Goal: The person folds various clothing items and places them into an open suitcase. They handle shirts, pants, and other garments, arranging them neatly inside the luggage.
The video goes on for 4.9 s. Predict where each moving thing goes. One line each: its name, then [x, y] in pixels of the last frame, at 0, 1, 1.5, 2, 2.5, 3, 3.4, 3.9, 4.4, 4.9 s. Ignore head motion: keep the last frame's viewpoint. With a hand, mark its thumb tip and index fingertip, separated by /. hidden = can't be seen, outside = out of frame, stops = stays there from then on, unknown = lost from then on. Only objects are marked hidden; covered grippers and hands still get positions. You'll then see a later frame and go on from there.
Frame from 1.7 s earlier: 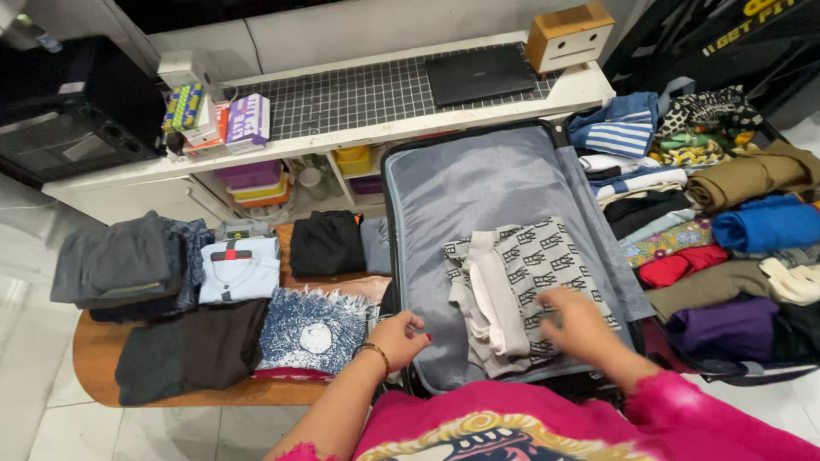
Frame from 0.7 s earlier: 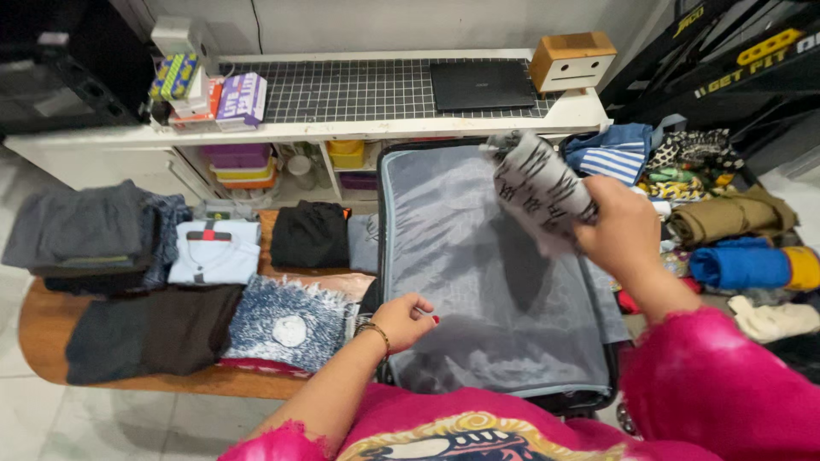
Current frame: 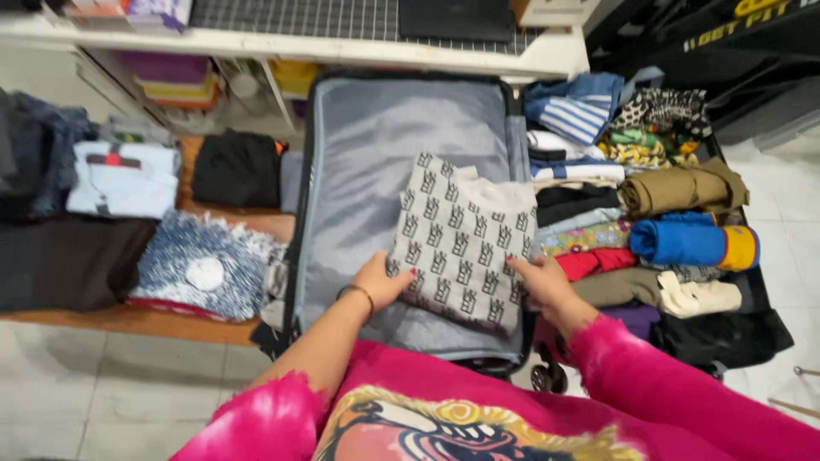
grey sweater with black pattern: [464, 246] [406, 267] [278, 264] [225, 258] [202, 234] [124, 173] [105, 171] stops
left hand: [412, 277]/[392, 261] [365, 284]/[365, 268] [217, 285]/[210, 263] [160, 285]/[165, 261] [136, 259]/[140, 235] [46, 207]/[17, 175] [77, 243]/[53, 211] [218, 227]/[215, 196] [360, 307]/[369, 278] [362, 305]/[375, 280]
right hand: [510, 264]/[522, 262] [430, 286]/[438, 263] [284, 282]/[295, 255] [241, 270]/[246, 243] [211, 247]/[218, 220] [137, 200]/[155, 174] [168, 236]/[188, 227] [287, 231]/[294, 224] [456, 293]/[457, 288] [509, 336]/[511, 332]

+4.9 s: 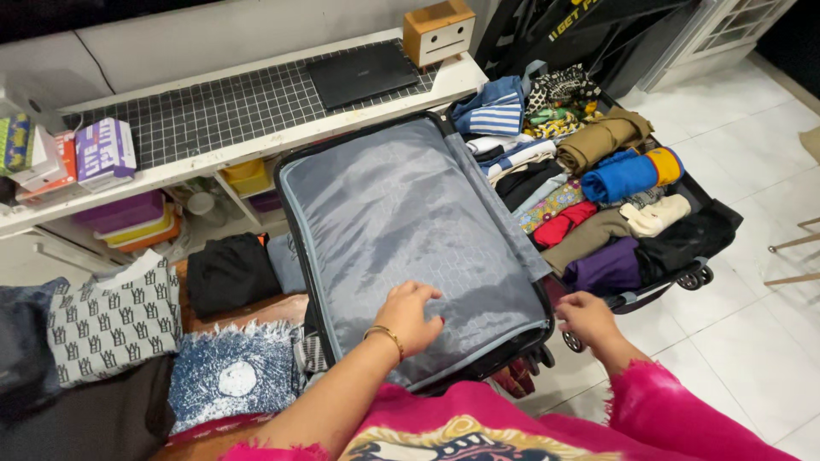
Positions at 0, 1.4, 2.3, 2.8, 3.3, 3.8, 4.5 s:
black trousers: [688, 241] [730, 207] [548, 219] [423, 233] [436, 200] [440, 272] [447, 268]
left hand: [439, 323]/[438, 298] [549, 264]/[535, 247] [540, 219]/[524, 199] [413, 205]/[409, 214] [387, 202]/[389, 184] [354, 313]/[350, 312] [345, 318]/[343, 316]
right hand: [561, 307]/[559, 304] [671, 232]/[679, 217] [552, 129]/[542, 137] [415, 268]/[423, 211] [480, 179]/[446, 188] [495, 236]/[510, 229] [522, 221]/[535, 213]

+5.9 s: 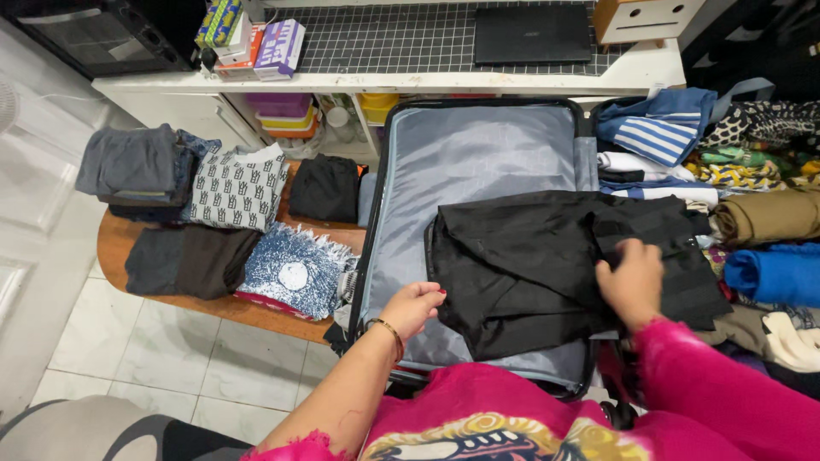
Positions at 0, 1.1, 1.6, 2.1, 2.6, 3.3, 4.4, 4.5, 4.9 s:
black trousers: [564, 271] [552, 268] [520, 271] [537, 275] [543, 274] [497, 267] [496, 271] [498, 277] [476, 282]
left hand: [443, 295]/[441, 289] [464, 291]/[460, 285] [412, 286]/[412, 282] [384, 284]/[387, 278] [404, 278]/[405, 273] [419, 284]/[419, 280] [459, 309]/[439, 302] [462, 324]/[438, 309] [492, 280]/[476, 272]
right hand: [596, 262]/[613, 245] [655, 221]/[648, 211] [578, 223]/[578, 212] [602, 282]/[629, 293] [649, 247]/[665, 255] [530, 259]/[555, 244] [562, 274]/[575, 254] [561, 270]/[576, 257] [492, 277]/[496, 257]

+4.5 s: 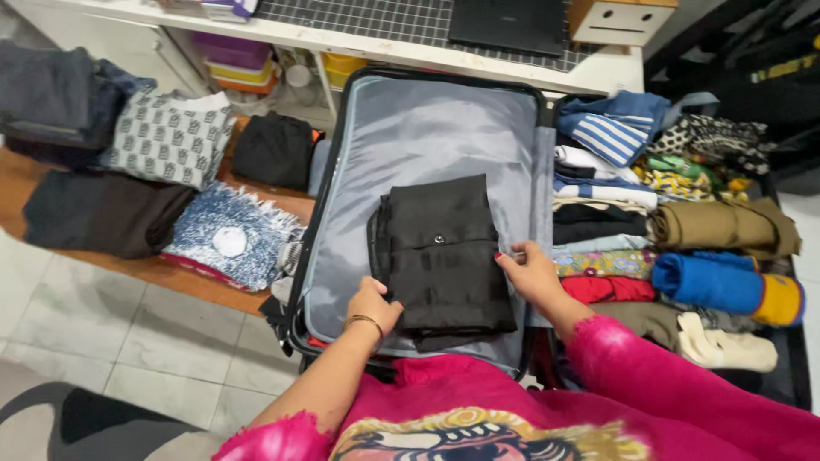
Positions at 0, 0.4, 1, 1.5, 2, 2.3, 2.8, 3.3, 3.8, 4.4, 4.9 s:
black trousers: [442, 260] [421, 262] [243, 220] [187, 215] [229, 219] stops
purple garment: [614, 354] [614, 354] [614, 354] [614, 354] [614, 354] [614, 354] [614, 354] [637, 334] [635, 307] [267, 177] [314, 200]
left hand: [401, 301]/[379, 284] [436, 258]/[422, 250] [196, 214]/[236, 205] [114, 200]/[151, 196] [161, 269]/[168, 288] [187, 259]/[175, 260] [384, 219]/[381, 209] [497, 269]/[491, 262] [491, 263]/[487, 257] [410, 161]/[435, 150] [327, 187]/[329, 184]
right hand: [501, 257]/[516, 247] [437, 257]/[442, 237] [257, 210]/[275, 204] [195, 216]/[216, 187] [244, 242]/[285, 216] [250, 222]/[270, 210] [517, 240]/[518, 236] [607, 349]/[600, 328] [636, 295]/[644, 283] [536, 89]/[499, 52] [517, 160]/[496, 151]

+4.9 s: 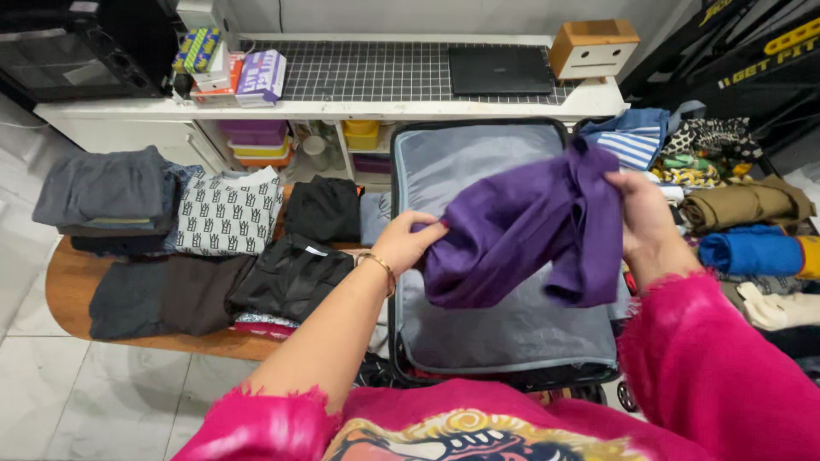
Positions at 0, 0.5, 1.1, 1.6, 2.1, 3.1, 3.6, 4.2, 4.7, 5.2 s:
purple garment: [525, 230] [516, 271] [505, 266] [530, 285] [538, 269] [531, 268] [537, 272] [482, 282] [483, 278] [412, 281]
left hand: [442, 230]/[434, 228] [417, 304]/[402, 288] [466, 345]/[467, 294] [442, 326]/[446, 321] [447, 294]/[446, 282] [440, 322]/[429, 291] [419, 285]/[401, 279] [420, 296]/[409, 293] [482, 265]/[477, 269] [376, 277]/[409, 260]
right hand: [616, 180]/[590, 175] [584, 270]/[625, 268] [601, 293]/[592, 278] [611, 360]/[596, 343] [617, 290]/[611, 279] [601, 288]/[608, 288] [625, 250]/[641, 238] [527, 282]/[546, 256] [490, 285]/[482, 267] [439, 262]/[439, 252]

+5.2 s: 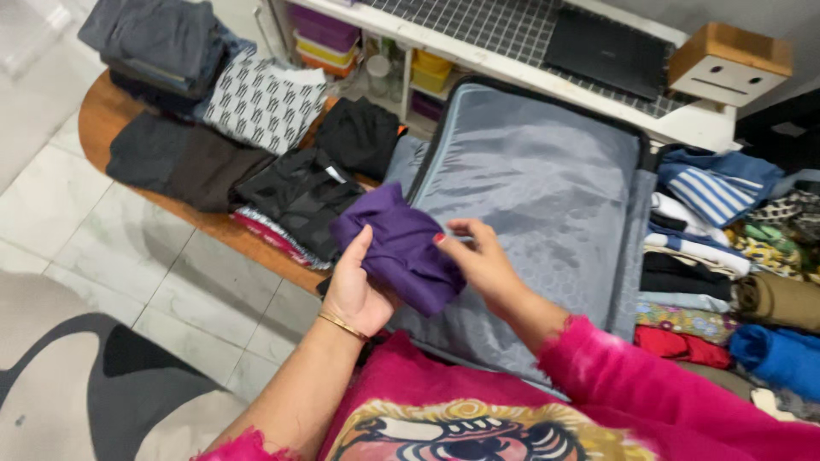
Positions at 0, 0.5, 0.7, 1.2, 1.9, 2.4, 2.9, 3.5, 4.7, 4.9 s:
purple garment: [400, 247] [228, 190] [193, 182] [252, 172] [199, 158] [81, 120] [30, 100] [30, 100] hidden hidden
left hand: [367, 228]/[409, 224] [191, 168]/[252, 165] [152, 164]/[214, 161] [226, 185]/[249, 184] [193, 194]/[203, 174] [69, 172]/[83, 163] [40, 161]/[17, 172] [115, 188]/[120, 179] [441, 286]/[452, 268] [450, 276]/[460, 260]
right hand: [440, 239]/[446, 227] [320, 179]/[276, 200] [259, 177]/[251, 180] [291, 167]/[297, 154] [231, 151]/[236, 143] [116, 113]/[128, 105] [101, 96]/[145, 86] [183, 128]/[206, 132] [566, 362]/[561, 363] [592, 390]/[586, 387]

